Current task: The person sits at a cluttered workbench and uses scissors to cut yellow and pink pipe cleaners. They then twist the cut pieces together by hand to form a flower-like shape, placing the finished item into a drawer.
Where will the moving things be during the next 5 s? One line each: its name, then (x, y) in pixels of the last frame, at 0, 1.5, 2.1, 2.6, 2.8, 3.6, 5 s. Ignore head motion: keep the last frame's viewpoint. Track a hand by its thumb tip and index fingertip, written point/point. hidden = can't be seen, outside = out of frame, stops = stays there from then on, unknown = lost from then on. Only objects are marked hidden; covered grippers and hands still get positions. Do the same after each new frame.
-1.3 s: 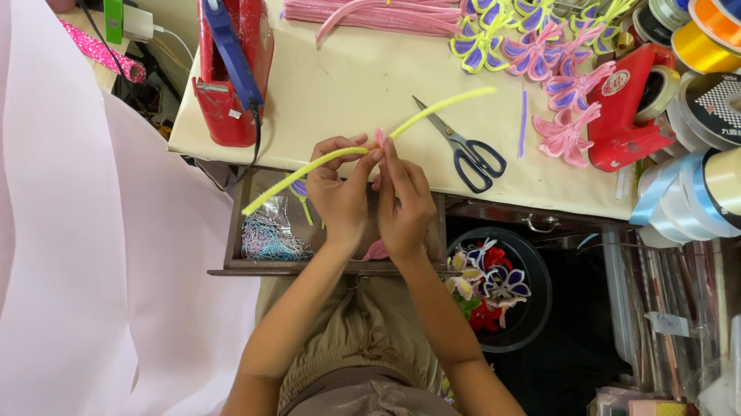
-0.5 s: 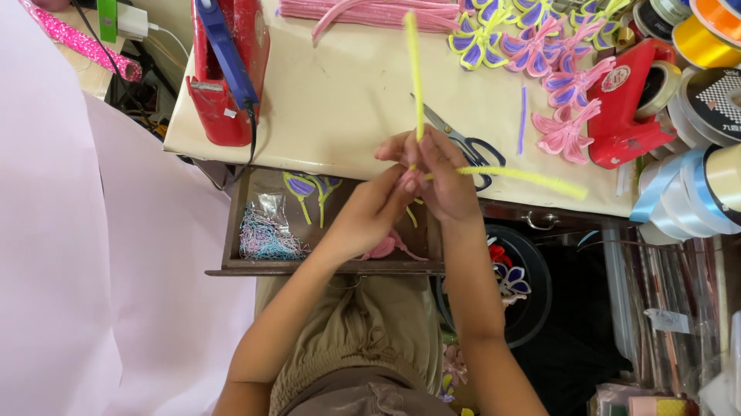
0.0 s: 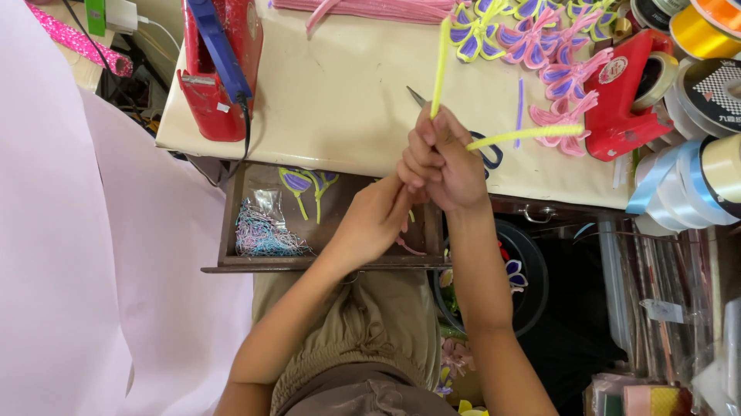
yellow and pink pipe cleaner bunch: (426, 162) (408, 182) (427, 195) (442, 187) (448, 184) (441, 215) (443, 188)
left hand: (410, 185)/(412, 205) (405, 176)/(406, 195) (422, 205)/(422, 226) (430, 190)/(419, 200) (429, 182)/(430, 180) (433, 221)/(437, 245) (433, 181)/(422, 185)
right hand: (441, 113)/(428, 141) (405, 193)/(413, 181) (430, 198)/(426, 196) (449, 176)/(454, 185) (448, 183)/(452, 183) (457, 216)/(461, 213) (454, 181)/(455, 189)

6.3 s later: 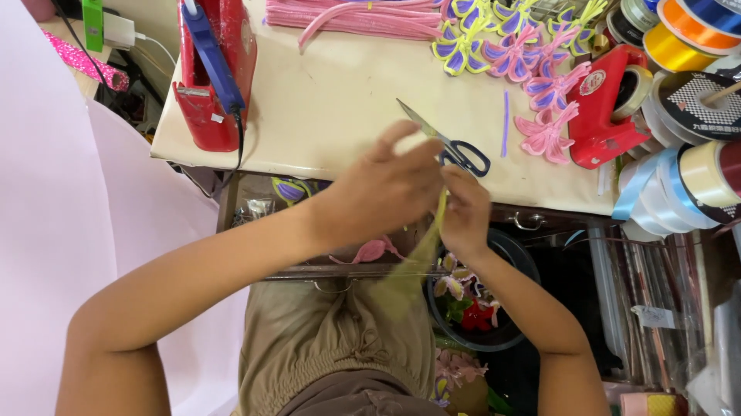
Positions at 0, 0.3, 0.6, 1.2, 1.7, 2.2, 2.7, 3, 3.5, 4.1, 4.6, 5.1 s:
yellow and pink pipe cleaner bunch: (443, 185) (430, 163) (435, 183) (436, 176) (411, 165) (406, 200) (380, 173) (383, 174) (385, 184) (378, 182) (364, 174) (359, 165)
left hand: (437, 179)/(427, 186) (422, 157)/(411, 162) (428, 180)/(414, 186) (410, 151)/(410, 168) (407, 171)/(418, 162) (412, 198)/(411, 217) (380, 171)/(384, 183) (386, 173)/(388, 177) (379, 193)/(373, 196) (371, 188)/(371, 192) (360, 184)/(357, 191) (359, 174)/(357, 177)
right hand: (430, 195)/(430, 175) (438, 174)/(448, 157) (429, 177)/(430, 178) (432, 178)/(426, 179) (422, 169)/(418, 174) (451, 163)/(425, 175) (480, 132)/(424, 145) (397, 180)/(395, 170) (415, 176)/(411, 172) (415, 154)/(415, 147) (426, 151)/(415, 149) (414, 148)/(395, 150)

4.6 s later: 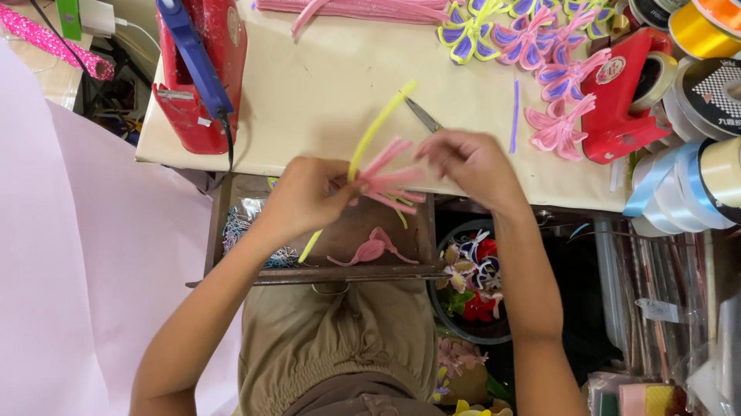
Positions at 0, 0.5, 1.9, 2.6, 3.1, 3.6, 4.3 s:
yellow and pink pipe cleaner bunch: (365, 181) (360, 171) (349, 184) (371, 188) (379, 184) (388, 195) (395, 210)
left hand: (361, 192)/(358, 199) (360, 180)/(358, 183) (346, 190)/(344, 191) (370, 195)/(356, 198) (372, 185)/(366, 185) (385, 196)/(379, 199) (389, 212)/(385, 218)
right hand: (432, 155)/(420, 153) (419, 154)/(399, 154) (376, 191)/(378, 217) (378, 191)/(377, 170) (414, 182)/(416, 178) (391, 205)/(408, 211) (376, 266)/(408, 290)

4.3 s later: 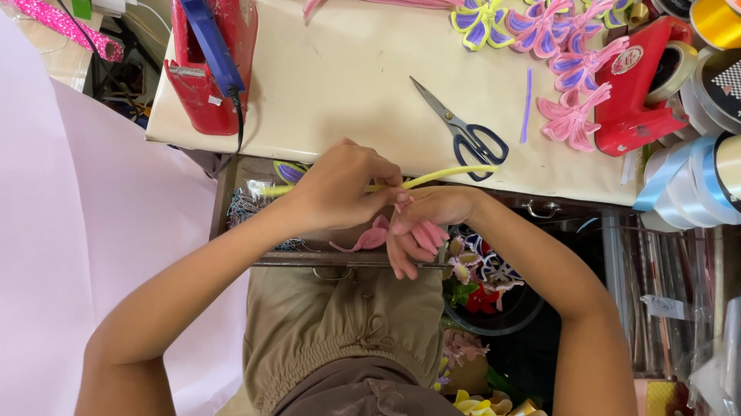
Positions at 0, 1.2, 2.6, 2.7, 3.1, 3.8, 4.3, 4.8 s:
yellow and pink pipe cleaner bunch: (403, 191) (369, 127) (375, 130) stops
black-handled scissors: (461, 128) (461, 128) (461, 128) (461, 128) (461, 128) (465, 125) (483, 110) (483, 110)
left hand: (396, 193)/(392, 199) (365, 127)/(371, 116) (359, 143)/(368, 123) (362, 144)/(364, 117) (369, 144)/(369, 128) (358, 136)/(367, 135) (364, 138)/(370, 134) (373, 151)/(379, 141)
right hand: (382, 245)/(413, 270) (381, 135)/(377, 109) (406, 128)/(394, 128) (406, 128)/(394, 128) (406, 129)/(393, 128) (398, 124)/(394, 115) (371, 140)/(367, 101) (384, 138)/(379, 123)

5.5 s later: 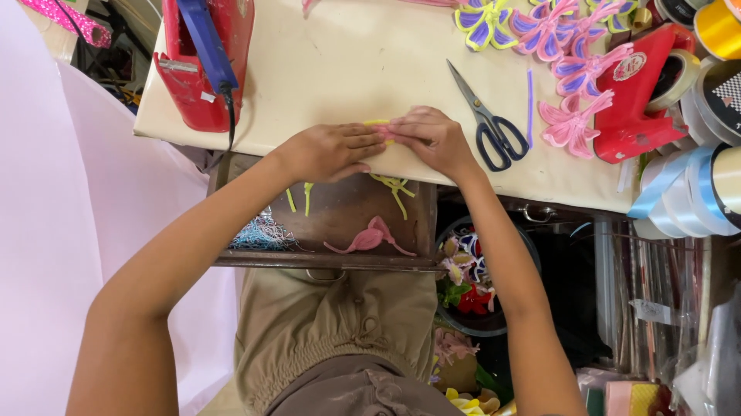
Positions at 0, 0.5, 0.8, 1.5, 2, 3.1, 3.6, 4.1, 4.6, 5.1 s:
left hand: (372, 170)/(385, 146) (372, 171)/(392, 145) (370, 171)/(392, 146) (372, 172)/(395, 145) (376, 170)/(394, 141) (367, 141)/(372, 126) (370, 143)/(374, 130) (361, 138)/(357, 131) (359, 138)/(357, 132) (365, 134)/(366, 132)
right hand: (390, 141)/(387, 131) (400, 143)/(393, 132) (395, 140)/(397, 126) (398, 143)/(399, 119) (394, 146)/(390, 118) (393, 142)/(389, 122) (385, 142)/(382, 125) (383, 141)/(383, 127) stops

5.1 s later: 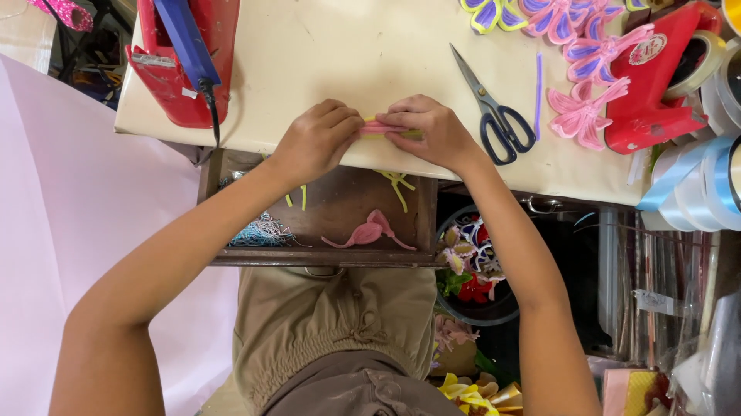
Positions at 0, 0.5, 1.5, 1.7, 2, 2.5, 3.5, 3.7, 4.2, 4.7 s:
yellow and pink pipe cleaner bunch: (374, 126) (381, 132) (393, 125) (398, 126) (398, 129) (400, 129) (400, 126) (399, 128) stops
left hand: (361, 130)/(362, 127) (363, 155)/(369, 137) (376, 159)/(392, 140) (378, 165)/(395, 137) (378, 168)/(393, 137) (383, 163)/(393, 137) (378, 169)/(396, 139) (376, 172)/(398, 143) stops
right hand: (384, 134)/(383, 125) (376, 140)/(370, 121) (398, 130)/(397, 122) (408, 136)/(413, 128) (415, 146)/(418, 143) (392, 142)/(390, 114) (401, 139)/(398, 117) (409, 124)/(402, 112) (406, 124)/(401, 122) (402, 135)/(404, 128)

